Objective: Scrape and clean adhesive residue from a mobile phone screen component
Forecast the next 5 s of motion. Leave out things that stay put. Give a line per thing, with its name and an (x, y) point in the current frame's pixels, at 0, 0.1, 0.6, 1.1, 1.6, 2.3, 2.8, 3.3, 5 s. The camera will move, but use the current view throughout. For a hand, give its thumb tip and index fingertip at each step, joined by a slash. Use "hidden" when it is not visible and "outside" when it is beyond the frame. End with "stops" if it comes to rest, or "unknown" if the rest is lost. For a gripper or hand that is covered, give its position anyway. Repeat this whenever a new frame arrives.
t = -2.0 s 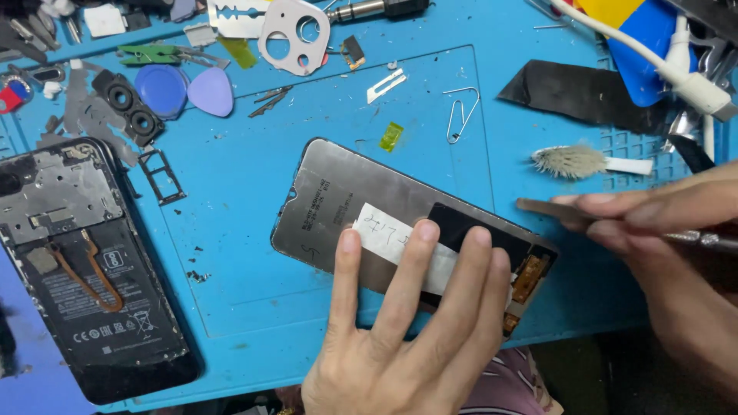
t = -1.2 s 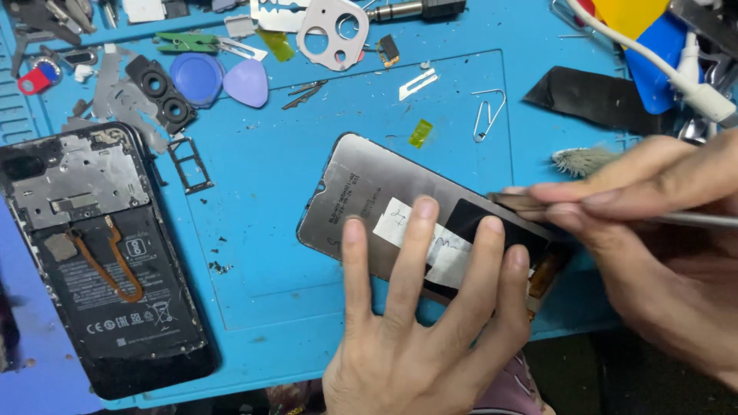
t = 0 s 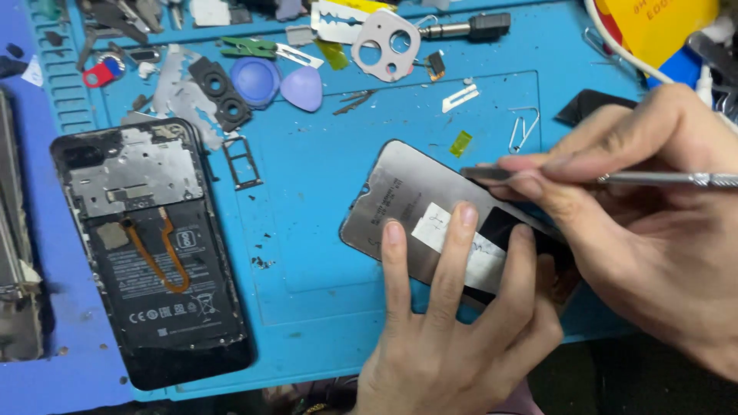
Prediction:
phone screen panel with white tape label: (459, 236) (459, 239) (449, 229) (450, 227) (464, 227) (423, 231) stops
metal scraper tool: (617, 178) (600, 169) (501, 111) (656, 189) outside (666, 237) stops
left hand: (543, 295)/(533, 289) (539, 301)/(538, 281) (500, 301)/(503, 276) (502, 300)/(492, 274) (520, 366)/(524, 294) (479, 350)/(478, 267) outside unknown
right hand: (523, 177)/(582, 171) (502, 162)/(559, 160) (431, 107)/(476, 96) (617, 141)/(587, 158) outside outside outside unknown

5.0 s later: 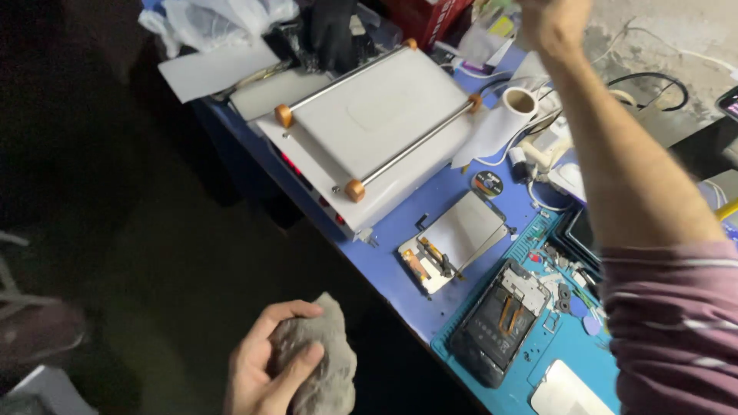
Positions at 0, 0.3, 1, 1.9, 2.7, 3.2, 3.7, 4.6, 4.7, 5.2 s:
phone screen panel with white tape label: (573, 395) (573, 395) (573, 395) (573, 395) (573, 395) (573, 395) (573, 395) (573, 395) (573, 395) outside
grey cleaning cloth: (319, 357) (337, 367) outside (386, 396) (380, 378) outside outside outside outside outside
clear spray bottle: (482, 40) (603, 185) outside outside (543, 187) hidden hidden hidden hidden hidden
left hand: (319, 347)/(311, 311) (331, 359)/(332, 323) outside outside/(365, 375) (372, 376)/(376, 343) (533, 412)/(535, 382) outside outside outside outside
right hand: (484, 23)/(520, 10) (547, 213)/(581, 188) outside outside (582, 150)/(571, 147) outside outside outside outside outside

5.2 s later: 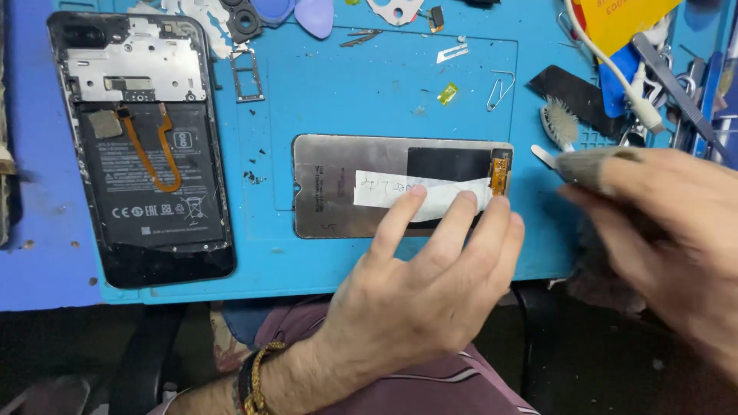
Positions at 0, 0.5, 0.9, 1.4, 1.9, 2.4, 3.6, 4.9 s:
grey cleaning cloth: (588, 179) (535, 155) (525, 159) (529, 154) (520, 154) (516, 154) (454, 163) (433, 177)
left hand: (512, 274)/(517, 223) (488, 225)/(501, 189) (492, 224)/(500, 200) (496, 223)/(503, 194) (495, 223)/(501, 193) (495, 221)/(502, 188) (425, 265)/(440, 218) (423, 266)/(436, 229)
right hand: (574, 185)/(583, 181) (566, 163)/(524, 155) (535, 177)/(507, 159) (547, 165)/(515, 155) (539, 191)/(515, 152) (528, 233)/(509, 146) (494, 176)/(473, 167) (463, 189)/(459, 178)

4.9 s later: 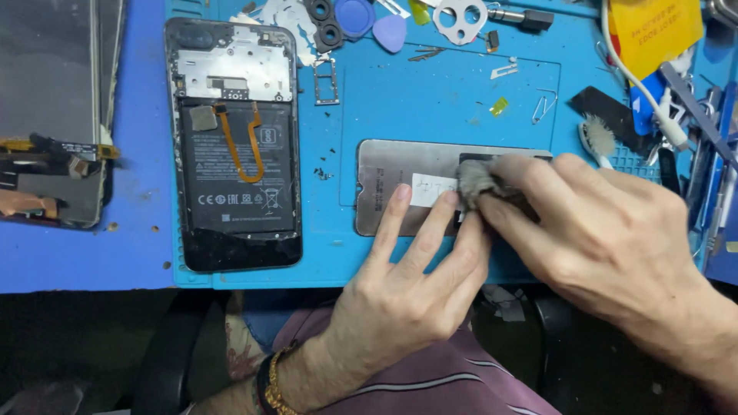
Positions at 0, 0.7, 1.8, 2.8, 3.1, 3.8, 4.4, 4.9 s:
phone screen panel with white tape label: (452, 190) (447, 191) (396, 188) (405, 183) (391, 193) (402, 186) (399, 152) (446, 151)
grey cleaning cloth: (482, 182) (472, 157) (424, 161) (429, 156) (399, 152) (415, 155) (391, 182) (402, 189)
left hand: (479, 260)/(486, 229) (482, 264)/(492, 225) (467, 270)/(477, 252) (464, 278)/(484, 249) (461, 278)/(482, 253) (462, 279)/(481, 252) (458, 276)/(475, 256) (455, 279)/(471, 261)
right hand: (512, 193)/(507, 184) (508, 171)/(482, 166) (467, 177)/(450, 176) (446, 184)/(445, 178) (420, 178)/(424, 185) (429, 171)/(431, 184) (413, 197)/(419, 202) (428, 203)/(423, 203)

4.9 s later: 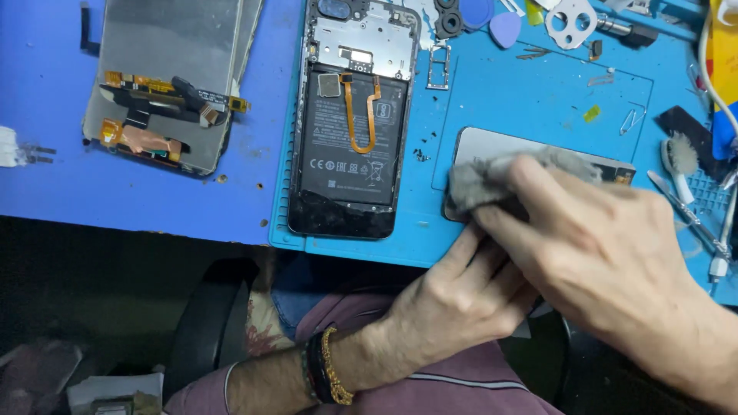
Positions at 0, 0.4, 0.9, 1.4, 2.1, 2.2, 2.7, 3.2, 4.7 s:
phone screen panel with white tape label: (519, 156) (470, 186) (474, 184) (486, 169) (537, 188) (526, 182) stops
grey cleaning cloth: (484, 184) (497, 148) (503, 156) (498, 177) (639, 297) (629, 362) (476, 394) (338, 366) outside
clear spray bottle: hidden hidden hidden hidden hidden hidden outside outside (299, 395)
left hand: (524, 276)/(541, 260) (523, 279)/(544, 262) (533, 280)/(545, 273) (533, 281)/(548, 266) (548, 282)/(568, 256) (565, 298)/(586, 276) outside/(478, 342) (329, 354)/(325, 347) outside
right hand: (510, 199)/(504, 200) (519, 186)/(511, 187) (523, 190)/(516, 200) (518, 186)/(513, 199) (640, 346)/(632, 298) (637, 369)/(628, 323) outside/(543, 385) unknown

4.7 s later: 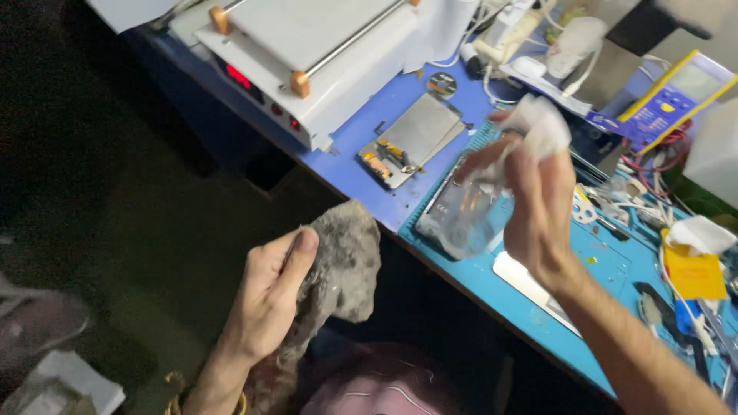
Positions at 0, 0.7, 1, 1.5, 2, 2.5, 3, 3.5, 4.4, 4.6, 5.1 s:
phone screen panel with white tape label: (533, 288) (533, 288) (533, 288) (533, 288) (533, 288) (533, 288) (542, 274) (544, 275) (556, 281) stops
grey cleaning cloth: (338, 267) (360, 285) (426, 300) (516, 340) (571, 323) (566, 309) (539, 259) (535, 267) (534, 269) (538, 268) (526, 274)
clear spray bottle: (490, 190) (509, 54) (601, 46) hidden hidden hidden hidden hidden hidden hidden hidden
left hand: (312, 234)/(287, 279) (337, 255)/(334, 254) (416, 265)/(423, 275) (534, 313)/(519, 317) (536, 318)/(540, 321) (532, 340)/(536, 334) (505, 297)/(519, 284) (505, 291)/(516, 280) (506, 299)/(515, 287) stops
right hand: (516, 154)/(489, 126) (504, 27)/outside (509, 233)/(508, 165) (522, 359)/(531, 366) (609, 316)/(584, 323) (558, 306)/(558, 304) (547, 280)/(536, 261) (548, 289)/(530, 266) (551, 297)/(528, 273) (556, 295)/(533, 268) (555, 294)/(526, 266)

